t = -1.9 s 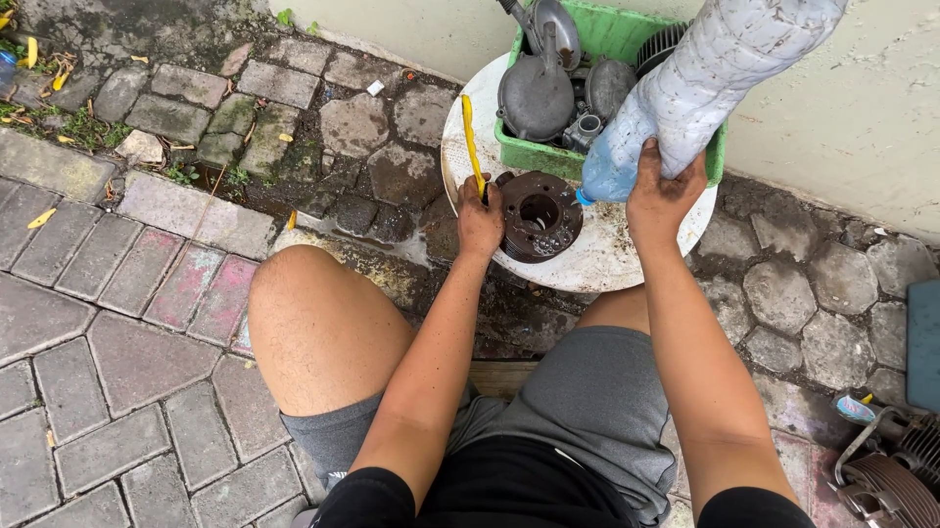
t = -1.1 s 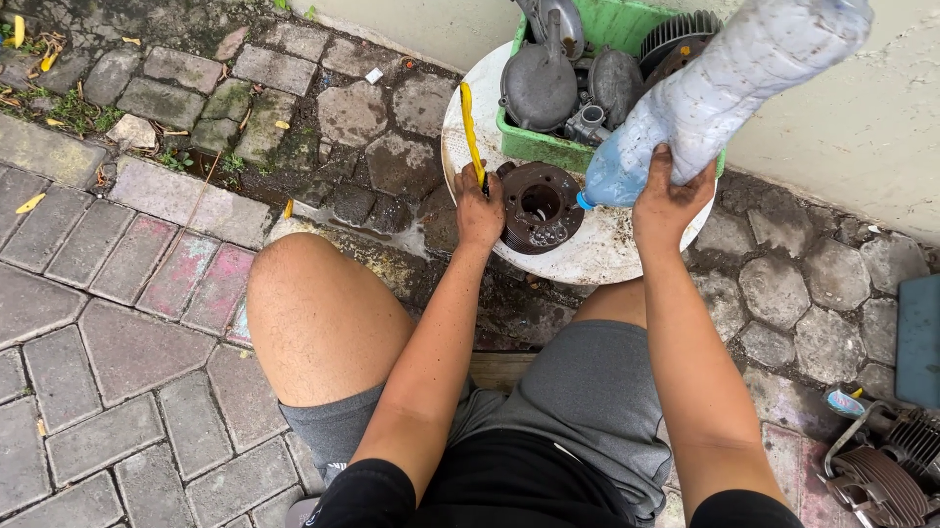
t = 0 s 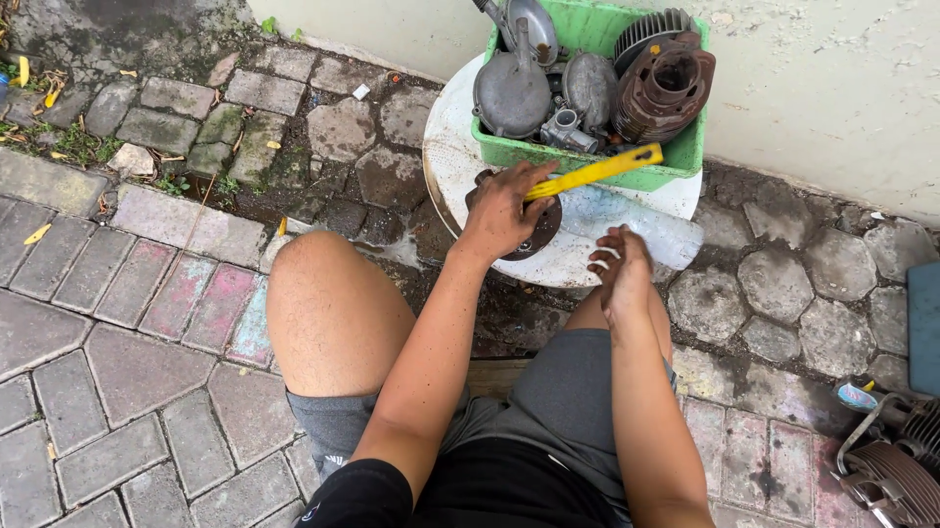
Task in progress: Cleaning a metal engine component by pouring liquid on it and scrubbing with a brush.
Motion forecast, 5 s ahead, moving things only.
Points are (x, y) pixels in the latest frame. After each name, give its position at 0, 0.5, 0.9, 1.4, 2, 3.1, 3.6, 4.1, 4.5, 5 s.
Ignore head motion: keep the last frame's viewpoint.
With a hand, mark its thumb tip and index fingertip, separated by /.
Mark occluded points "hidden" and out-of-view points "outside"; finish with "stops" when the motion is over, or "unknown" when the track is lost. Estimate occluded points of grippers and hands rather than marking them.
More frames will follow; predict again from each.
yellow wire brush: (587, 175) (594, 220) (544, 173) (542, 176) (528, 176) (498, 191) (491, 203) (497, 234) (559, 221) (559, 208)
rusty finned engine cylinder: (523, 217) (526, 210) (522, 209) (526, 208) (527, 217) (500, 216) (514, 208) stops
left hand: (549, 199)/(557, 163) (567, 218)/(574, 161) (485, 178)/(488, 161) (491, 182)/(491, 168) (482, 185)/(484, 170) (505, 269)/(460, 188) (518, 260)/(474, 190) (518, 256)/(475, 184) (524, 255)/(475, 183) (529, 257)/(479, 185)
right hand: (625, 227)/(612, 232) (604, 257)/(598, 235) (566, 200)/(556, 198) (567, 199)/(556, 197) (563, 202)/(564, 191) (523, 226)/(524, 220) (516, 250)/(513, 238) (526, 270)/(514, 256) (591, 237)/(583, 230) (589, 234)/(575, 226)

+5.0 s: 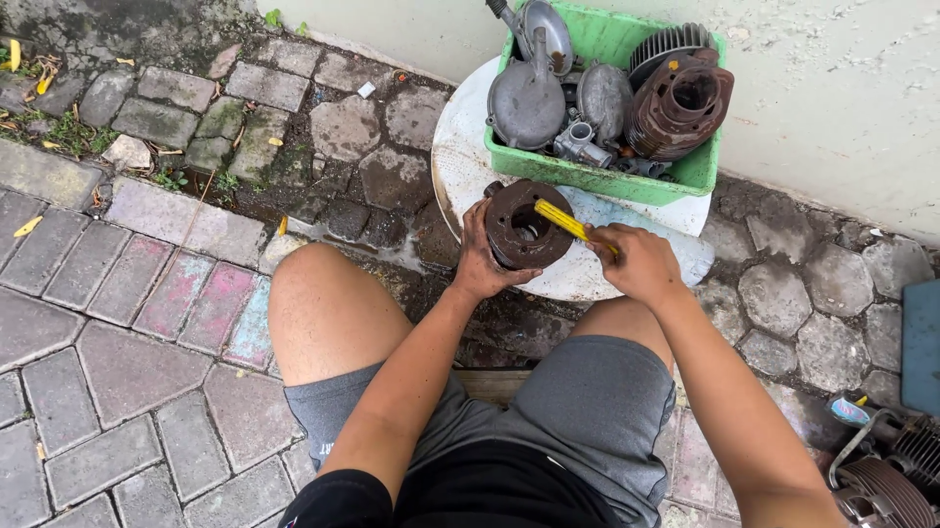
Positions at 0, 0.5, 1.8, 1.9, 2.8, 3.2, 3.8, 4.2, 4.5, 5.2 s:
yellow wire brush: (571, 226) (563, 194) (558, 229) (559, 237) (566, 240) (564, 237) (567, 237) (569, 236) (568, 235) (566, 225)
left hand: (539, 275)/(491, 200) (542, 271)/(492, 201) (534, 273)/(483, 200) (533, 273)/(484, 200) (453, 224)/(445, 220) (433, 217)/(432, 222) (433, 216)/(432, 218) (481, 228)/(447, 192) (506, 274)/(496, 258) (427, 180)/(418, 160)
right hand: (600, 254)/(587, 245) (572, 224)/(573, 217) (565, 260)/(568, 252) (564, 264)/(564, 256) (569, 265)/(568, 260) (567, 262)/(565, 258) (569, 262)/(569, 260) (569, 263)/(567, 259) (569, 260)/(569, 258) (571, 254)/(570, 252)

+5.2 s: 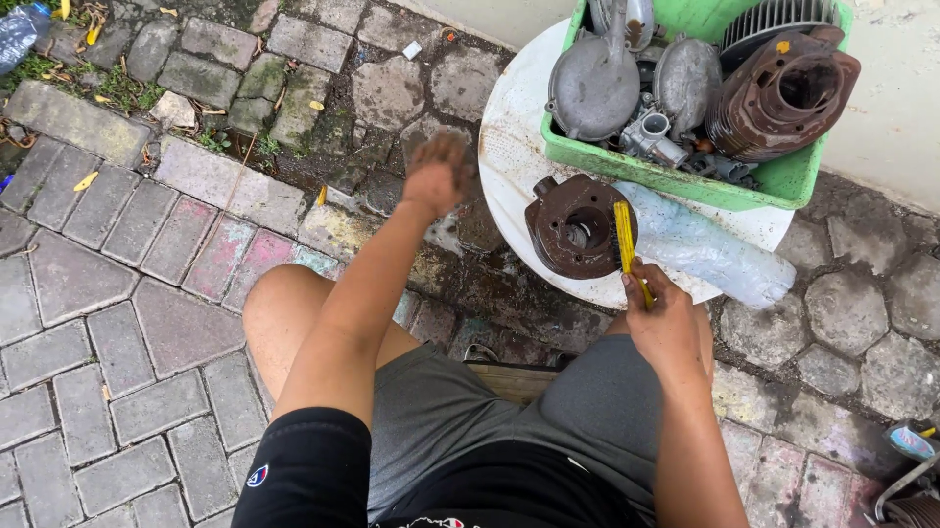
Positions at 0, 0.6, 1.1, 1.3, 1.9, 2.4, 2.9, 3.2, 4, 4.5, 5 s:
yellow wire brush: (627, 246) (630, 260) (623, 261) (623, 249) (620, 250) (625, 200) (619, 249) (621, 243) (623, 259) (635, 237) (627, 221)
left hand: (472, 170)/(464, 145) (371, 159)/(368, 148) (386, 200)/(390, 160) (484, 187)/(478, 178) (587, 227)/(581, 180) (586, 231)/(584, 178) (589, 236)/(582, 181) stops
right hand: (630, 282)/(628, 276) (635, 291)/(631, 283) (626, 293)/(624, 288) (631, 286)/(629, 278) (621, 290)/(625, 283) (623, 242)/(630, 228) (610, 292)/(622, 275) (610, 292)/(624, 270) (611, 303)/(619, 286) (626, 271)/(624, 264) (625, 258)/(627, 246)

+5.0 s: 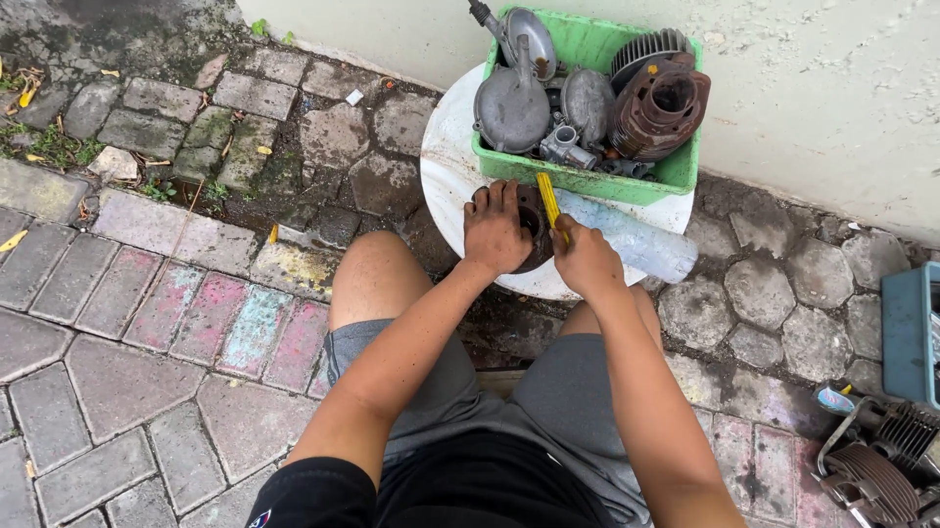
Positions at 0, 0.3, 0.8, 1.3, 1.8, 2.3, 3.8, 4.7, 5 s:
yellow wire brush: (551, 205) (543, 198) (550, 197) (546, 204) (542, 230) (542, 216) (534, 174) (522, 172) (521, 183)
rusty finned engine cylinder: (526, 229) (518, 231) (522, 222) (512, 225) (513, 222) (513, 219) (502, 216) (509, 214) (512, 215)
left hand: (522, 230)/(514, 181) (512, 225)/(527, 177) (516, 230)/(499, 183) (500, 225)/(518, 183) (495, 232)/(483, 192) (493, 224)/(487, 190) (498, 200)/(510, 175) (491, 209)/(481, 181) (493, 208)/(484, 183)
right hand: (554, 236)/(555, 228) (549, 228)/(549, 222) (550, 226)/(551, 222) (547, 241)/(548, 234) (546, 267)/(551, 253) (542, 252)/(548, 244) (537, 203)/(537, 201) (530, 198)/(529, 194) (535, 206)/(532, 197)

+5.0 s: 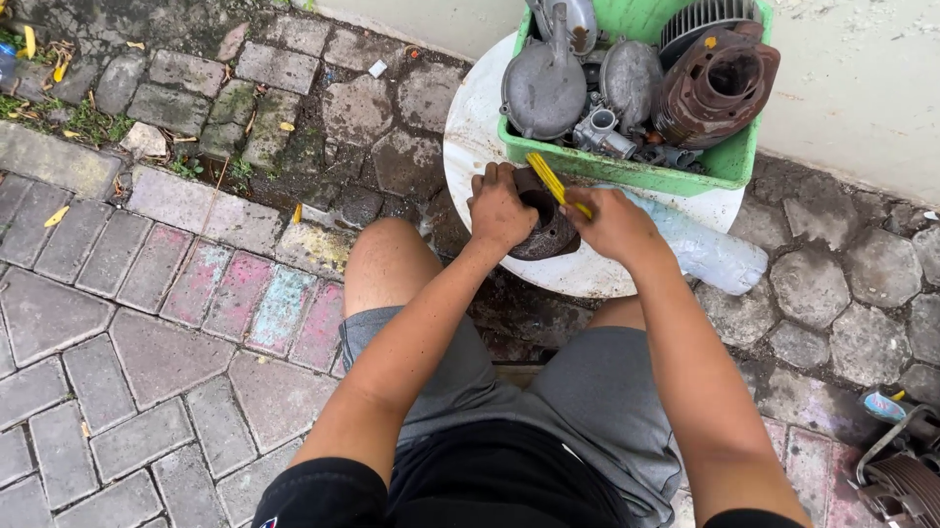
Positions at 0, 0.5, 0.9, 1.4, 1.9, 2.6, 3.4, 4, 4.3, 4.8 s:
yellow wire brush: (554, 185) (551, 177) (596, 210) (618, 168) (604, 182) (575, 185) (504, 205) (477, 207) (491, 195) (501, 177)
rusty finned engine cylinder: (540, 217) (540, 214) (540, 216) (539, 222) (538, 219) (504, 223) (470, 240) (506, 192) (525, 178) (524, 197)
left hand: (521, 206)/(512, 177) (520, 208)/(507, 177) (517, 212)/(513, 173) (513, 212)/(513, 177) (515, 209)/(518, 174) (481, 220)/(459, 194) (457, 239)/(429, 225) (507, 227)/(456, 206) (515, 234)/(468, 213) (480, 247)/(450, 229)
right hand: (567, 212)/(565, 200) (571, 192)/(568, 184) (601, 243)/(597, 239) (599, 205)/(607, 210) (581, 215)/(584, 227) (564, 212)/(569, 218) (498, 230)/(513, 227) (489, 218)/(512, 191) (491, 228)/(525, 176) (481, 227)/(528, 157)

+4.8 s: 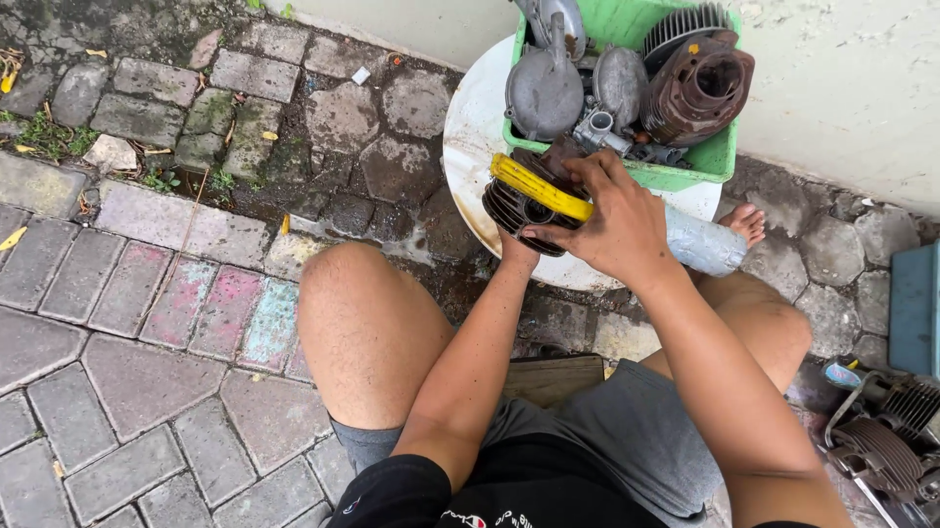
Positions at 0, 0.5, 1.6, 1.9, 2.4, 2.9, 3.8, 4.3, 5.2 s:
yellow wire brush: (542, 189) (546, 171) outside outside outside (608, 100) (626, 84) (684, 139) (717, 149)
rusty finned engine cylinder: (536, 205) (528, 198) (633, 4) (613, 17) (595, 21) (605, 18) stops
small silver carburetor: (599, 132) (599, 132) (599, 132) (599, 132) (599, 132) (593, 137) (605, 124) (615, 144) (551, 173)
left hand: (487, 255)/(455, 239) (509, 209)/(473, 189) (541, 187)/(530, 181) (530, 175)/(519, 172) (530, 158)/(523, 153) (531, 174)/(520, 167) (527, 190)/(518, 184) (564, 171)/(566, 175) (621, 206)/(591, 153)
right hand: (526, 236)/(565, 169) (539, 226)/(551, 164) outside outside outside (596, 145)/(620, 134) (621, 123)/(631, 128) (652, 168)/(652, 179) (687, 164)/(679, 182)

